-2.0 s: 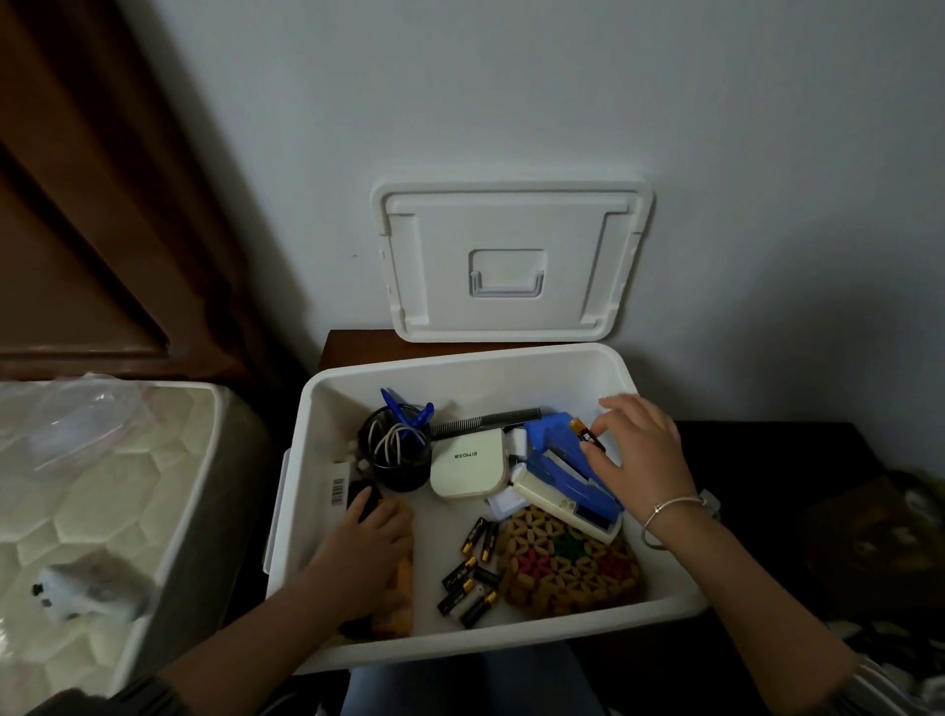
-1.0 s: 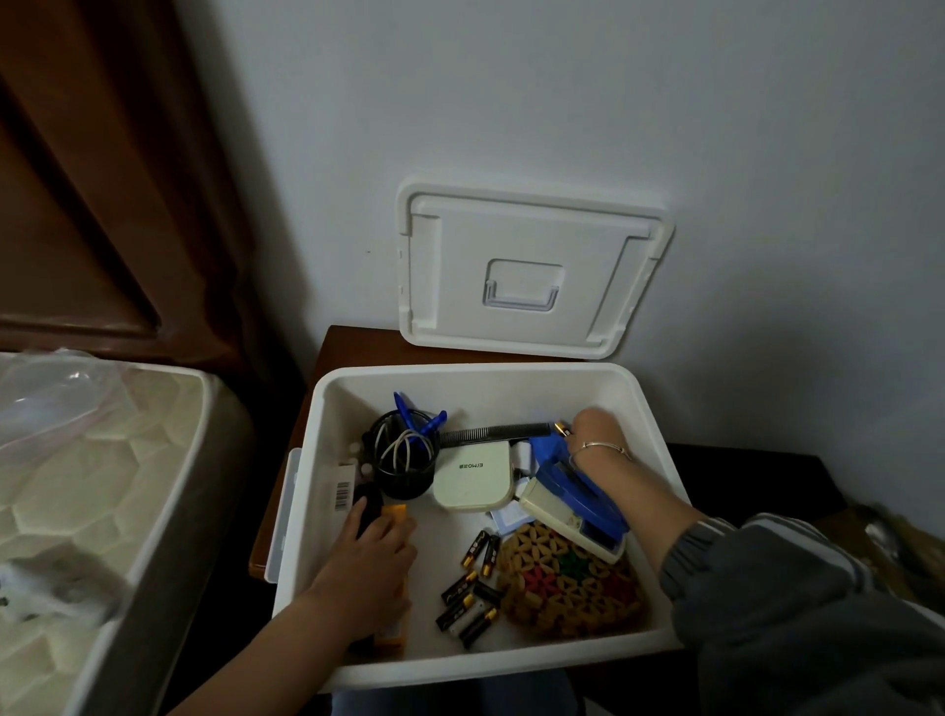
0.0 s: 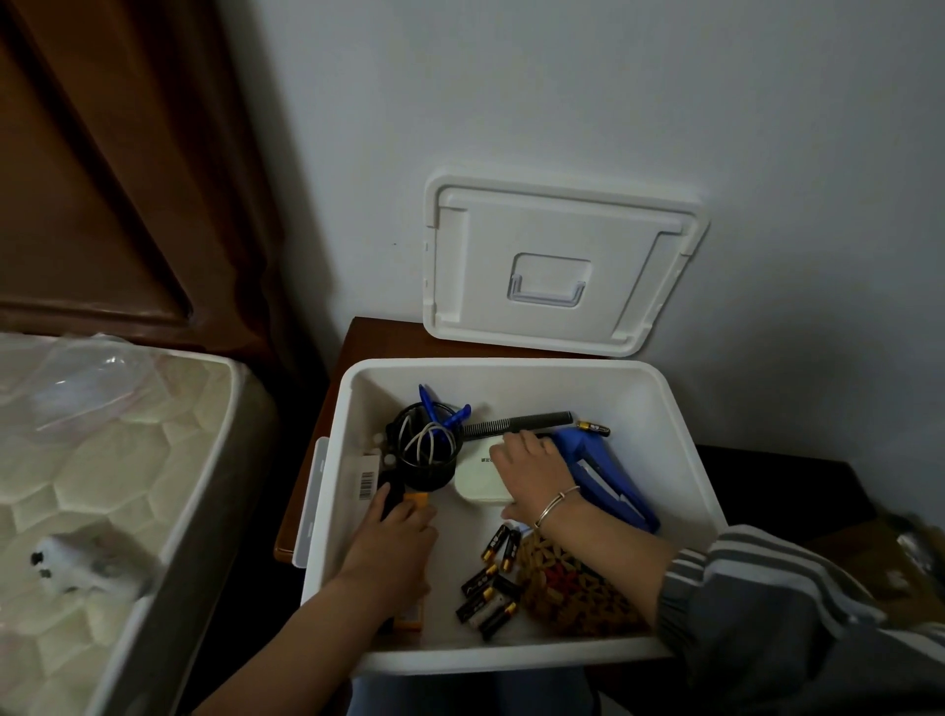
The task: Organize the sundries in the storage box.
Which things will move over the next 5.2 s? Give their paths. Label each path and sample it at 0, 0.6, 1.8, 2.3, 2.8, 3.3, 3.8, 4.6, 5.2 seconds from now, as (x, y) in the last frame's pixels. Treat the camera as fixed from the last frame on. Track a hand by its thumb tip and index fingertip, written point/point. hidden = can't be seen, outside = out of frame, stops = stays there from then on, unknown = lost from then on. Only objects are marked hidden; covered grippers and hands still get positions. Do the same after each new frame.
pale green square case: (484, 469) (499, 458) (464, 510) (364, 462) (350, 464) (353, 465) (352, 467) (458, 532) (466, 575)
bunch of batteries: (492, 582) (492, 582) (492, 582) (485, 601) (479, 584) (471, 571) (467, 561) (584, 441) (585, 429)
left hand: (430, 564)/(440, 516) (431, 556)/(437, 519) (456, 497)/(459, 490) (349, 466)/(325, 423) (335, 466)/(307, 427) (339, 466)/(307, 430) (338, 465)/(304, 431) (461, 518)/(449, 466) (468, 551)/(458, 499)
right hand: (508, 507)/(501, 452) (543, 504)/(532, 474) (504, 554)/(490, 499) (510, 595)/(457, 553) (481, 616)/(454, 573) (471, 585)/(451, 563) (483, 555)/(461, 538) (576, 458)/(581, 448) (577, 440)/(578, 427)

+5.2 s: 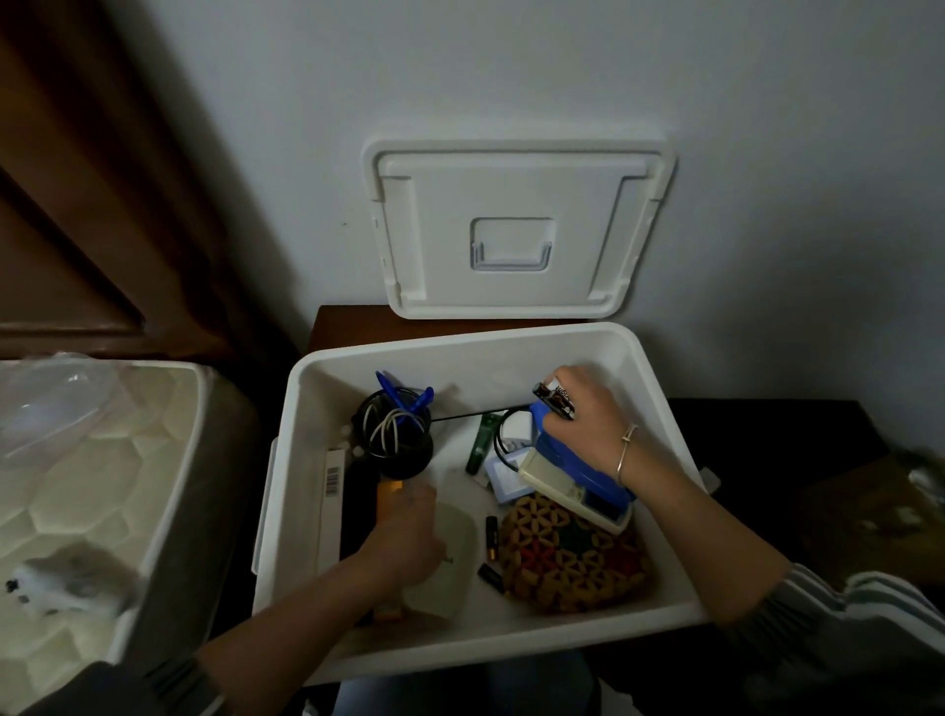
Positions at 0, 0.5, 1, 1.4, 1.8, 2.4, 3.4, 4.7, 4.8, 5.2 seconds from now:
bunch of batteries: (555, 400) (551, 400) (549, 402) (547, 404) (554, 399) (532, 457) (550, 406) (573, 405) stops
white remote control: (573, 492) (573, 492) (573, 492) (573, 492) (573, 492) (573, 492) (573, 492) (566, 493) (566, 493) (553, 502)
left hand: (444, 536)/(433, 485) (457, 534)/(438, 491) (449, 610)/(451, 496) (444, 609)/(450, 500) (454, 484)/(454, 449) (296, 460)/(276, 426) (455, 458)/(464, 439) (545, 466)/(529, 447) (542, 466)/(529, 452) (531, 485)/(524, 472)
right hand: (547, 413)/(547, 399) (543, 414)/(546, 401) (541, 417)/(544, 404) (540, 417)/(544, 402) (537, 417)/(536, 408) (519, 473)/(518, 474) (554, 421)/(557, 405) (632, 410)/(636, 339) (639, 413)/(640, 339) (637, 421)/(639, 339)

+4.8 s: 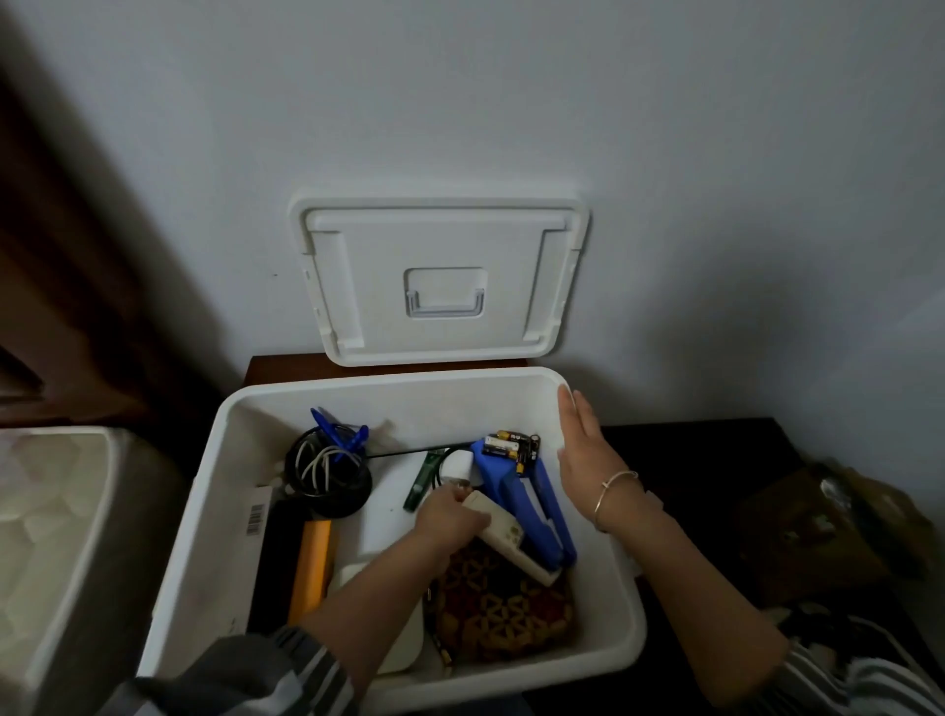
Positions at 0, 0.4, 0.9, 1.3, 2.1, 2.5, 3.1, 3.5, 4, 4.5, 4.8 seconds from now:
white remote control: (511, 537) (497, 550) (385, 573) (294, 559) (301, 551) (299, 554) (359, 557) (383, 513) (381, 501) stops
small green tube: (422, 480) (422, 480) (422, 480) (420, 485) (408, 482) (413, 483) (436, 494) (446, 502) (438, 491) (490, 397) (529, 458)
black comb: (413, 452) (413, 452) (413, 452) (413, 452) (402, 476) (403, 468) hidden hidden hidden (521, 417) (552, 446)
left hand: (485, 512)/(472, 499) (473, 535)/(467, 521) (359, 589)/(360, 574) (303, 614)/(323, 564) (309, 601)/(319, 557) (309, 601)/(319, 558) (369, 585)/(360, 565) (389, 537)/(374, 523) (374, 539)/(368, 527) (399, 535)/(395, 506) (430, 503)/(433, 486)
right hand: (573, 453)/(568, 382) (572, 461)/(568, 382) (570, 449)/(568, 383) (421, 489)/(415, 451) (439, 482)/(421, 456) (443, 463)/(424, 455) (458, 462)/(434, 460) (464, 467)/(448, 466) (449, 466)/(443, 461) (504, 417)/(505, 396) (532, 433)/(536, 426)

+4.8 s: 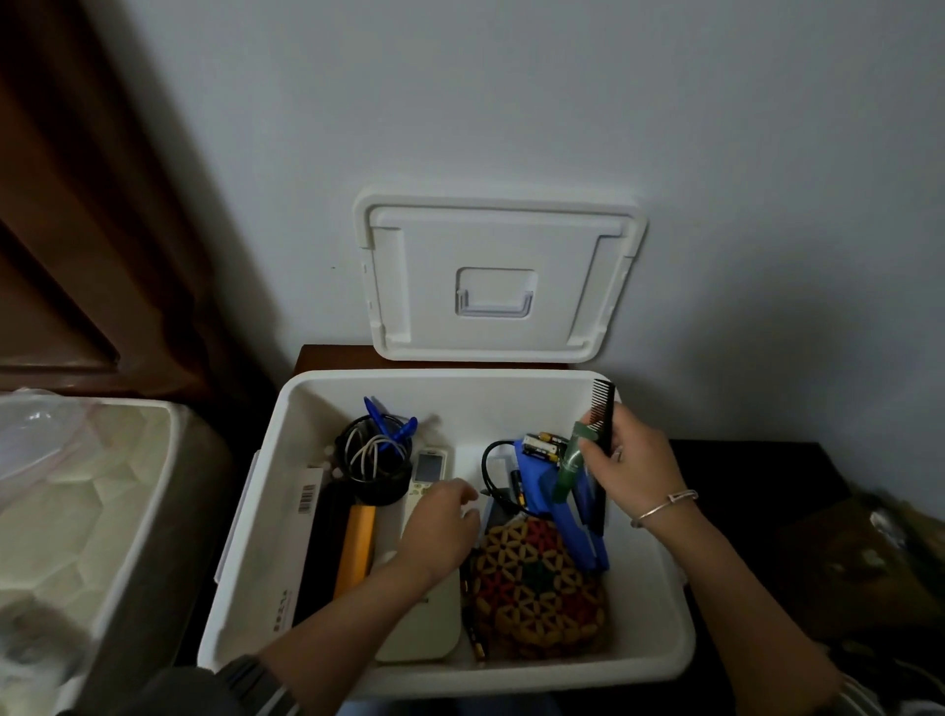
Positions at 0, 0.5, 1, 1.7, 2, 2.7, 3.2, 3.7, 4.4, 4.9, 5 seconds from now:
small green tube: (573, 461) (587, 442) (593, 433) (598, 430) (603, 417) (558, 553) hidden hidden hidden (566, 548) (566, 548)
black comb: (600, 450) (608, 423) (619, 417) (633, 411) (641, 424) (585, 553) hidden hidden (596, 572) stops
blue stapler: (579, 526) (580, 515) (586, 514) (570, 508) (526, 484) (388, 521) (373, 513) (386, 527) (424, 526) (423, 517) (420, 515)
small pale blue box: (477, 517) (465, 518) (465, 518) (465, 518) (465, 518) (465, 518) (465, 518) (464, 507) (512, 468) (486, 452) (498, 440)
left hand: (473, 498)/(475, 482) (561, 502)/(548, 502) (567, 495)/(558, 505) (568, 495)/(546, 495) (522, 468)/(519, 477) (405, 484)/(426, 500) (401, 492)/(410, 492) (409, 502)/(408, 491) (446, 504)/(428, 493) (443, 495)/(428, 480) (440, 492)/(426, 477)
right hand: (580, 435)/(585, 429) (593, 435)/(605, 431) (600, 432)/(612, 426) (612, 420)/(624, 412) (622, 416)/(631, 402) (546, 527)/(550, 503) (462, 517)/(467, 467) (460, 536)/(471, 493) (504, 493)/(512, 433) (473, 479)/(490, 435) (481, 472)/(500, 436)

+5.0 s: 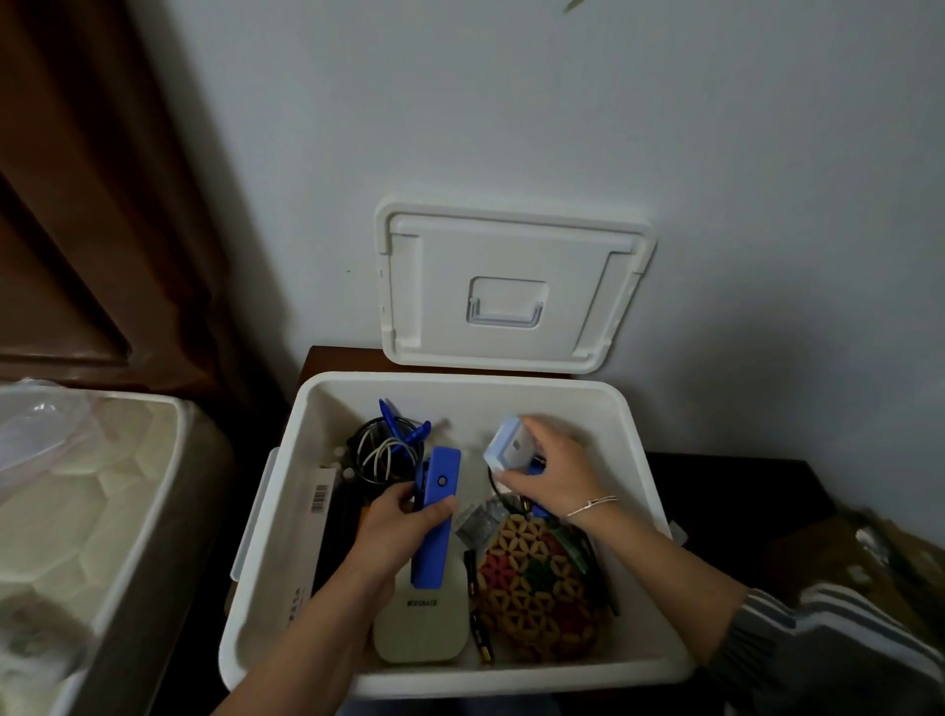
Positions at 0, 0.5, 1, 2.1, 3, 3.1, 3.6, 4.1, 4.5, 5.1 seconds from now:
blue stapler: (436, 517) (427, 515) (419, 505) (427, 517) (475, 485) (475, 489) (481, 463) (490, 461) (482, 464) (475, 493)
small pale blue box: (509, 446) (574, 603) (548, 556) stops
small clear packet with white label: (483, 521) (483, 521) (476, 519) (505, 481) (557, 420) (559, 419) (553, 418) (553, 415) (553, 416) (547, 420)
left hand: (454, 495)/(437, 480) (451, 493)/(435, 475) (448, 485)/(425, 467) (452, 499)/(433, 485) (486, 456)/(448, 478) (472, 459)/(446, 484) (466, 476)/(449, 451) (478, 480)/(464, 457) (484, 474)/(458, 458) (420, 519)/(418, 497)
right hand: (493, 477)/(511, 442) (547, 573)/(536, 523) (489, 506)/(485, 488) (506, 499)/(506, 475) (548, 431)/(565, 421) (549, 429)/(566, 421) (546, 428)/(561, 421) (547, 425)/(562, 422) (545, 425)/(559, 419) (539, 432)/(553, 425)

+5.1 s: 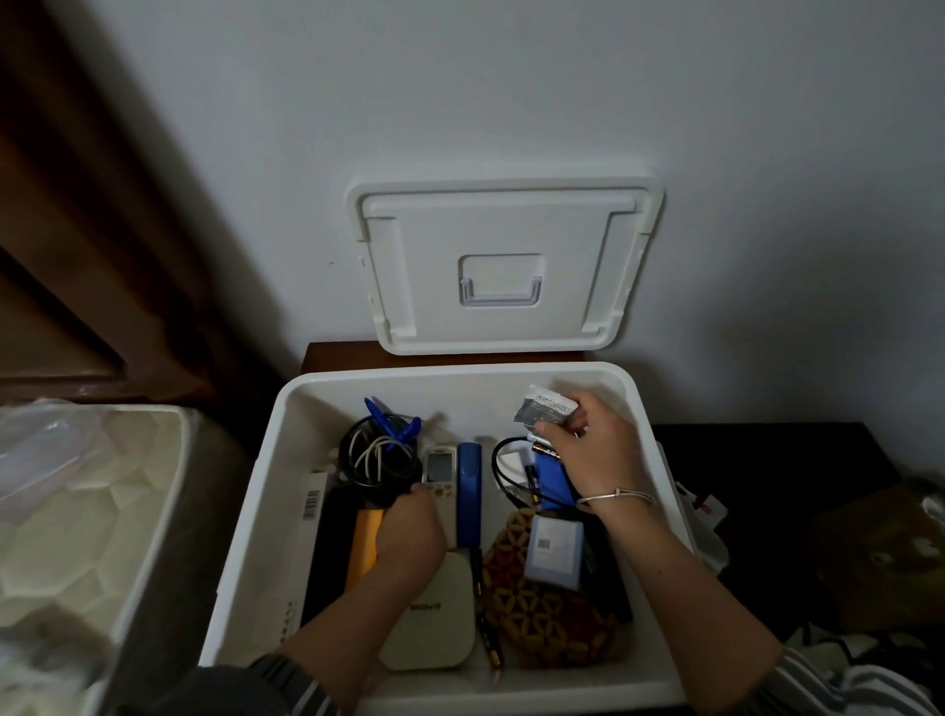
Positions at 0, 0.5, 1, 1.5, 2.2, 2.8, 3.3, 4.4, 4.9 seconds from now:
small pale blue box: (555, 552) (555, 552) (560, 549) (521, 541) (415, 616) stops
small clear packet with white label: (545, 409) (533, 424) (579, 426) (576, 440) (526, 487) (490, 569) (437, 582) (410, 516) (407, 524)
small clear packet with white label: hidden hidden hidden hidden hidden (397, 542) (421, 568) (410, 516) (407, 524)
left hand: (421, 518)/(420, 494) (429, 512)/(422, 495) (576, 552)/(534, 506) (519, 522)/(510, 510) (439, 531)/(438, 515) (383, 523)/(390, 524) (425, 547)/(438, 547) (277, 518)/(228, 463) (286, 519)/(239, 467)
right hand: (536, 423)/(551, 414) (528, 438)/(539, 426) (572, 441)/(587, 429) (568, 445)/(582, 436) (516, 507)/(520, 470) (487, 549)/(489, 521) (424, 549)/(439, 539) (417, 506)/(416, 507) (407, 512)/(413, 521)

